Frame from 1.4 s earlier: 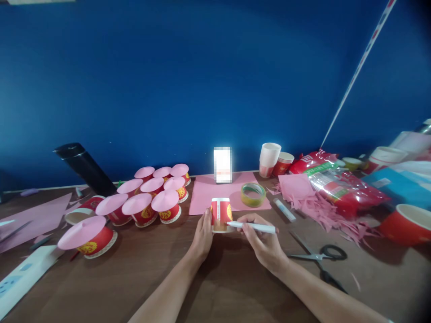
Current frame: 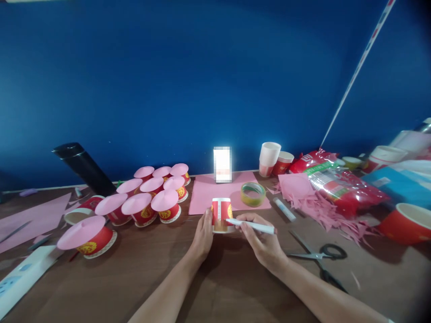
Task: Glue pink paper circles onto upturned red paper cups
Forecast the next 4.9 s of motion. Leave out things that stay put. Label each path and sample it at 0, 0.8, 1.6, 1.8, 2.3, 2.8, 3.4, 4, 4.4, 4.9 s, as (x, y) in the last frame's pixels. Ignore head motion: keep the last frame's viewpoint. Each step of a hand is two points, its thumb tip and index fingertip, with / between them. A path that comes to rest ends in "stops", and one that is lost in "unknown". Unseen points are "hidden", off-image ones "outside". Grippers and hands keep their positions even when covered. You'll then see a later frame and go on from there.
left hand: (209, 214)/(214, 206) (210, 214)/(215, 207) (211, 210)/(218, 206) (211, 210)/(217, 206) (212, 210)/(219, 207) (213, 210)/(220, 206) (213, 210)/(220, 207) (215, 210)/(222, 208) (215, 211)/(223, 209) (211, 210)/(219, 208)
right hand: (243, 225)/(239, 223) (243, 225)/(238, 222) (242, 225)/(238, 223) (242, 226)/(238, 226) (242, 226)/(237, 225) (241, 226)/(237, 225) (243, 225)/(239, 226) (241, 228)/(237, 227) (240, 230)/(236, 232) (243, 226)/(239, 226)

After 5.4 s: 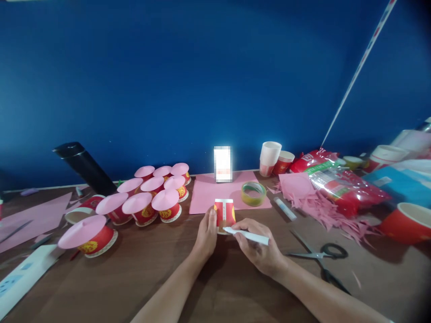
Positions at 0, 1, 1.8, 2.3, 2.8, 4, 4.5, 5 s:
white marker pen: (246, 235) (249, 228) (250, 228) (250, 225) stops
left hand: (214, 209)/(223, 209) (211, 210)/(217, 207) (211, 210)/(214, 206) stops
right hand: (239, 234)/(234, 231) (242, 226)/(239, 227) (243, 226)/(240, 227) (244, 224)/(239, 223) stops

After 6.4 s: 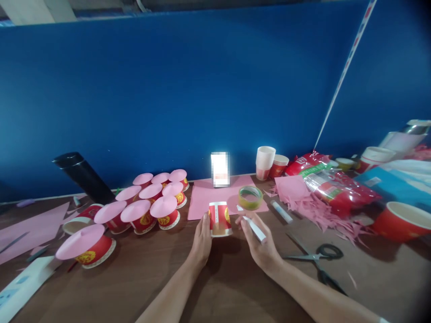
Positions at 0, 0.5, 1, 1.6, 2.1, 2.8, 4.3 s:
white marker pen: (255, 229) (245, 225) stops

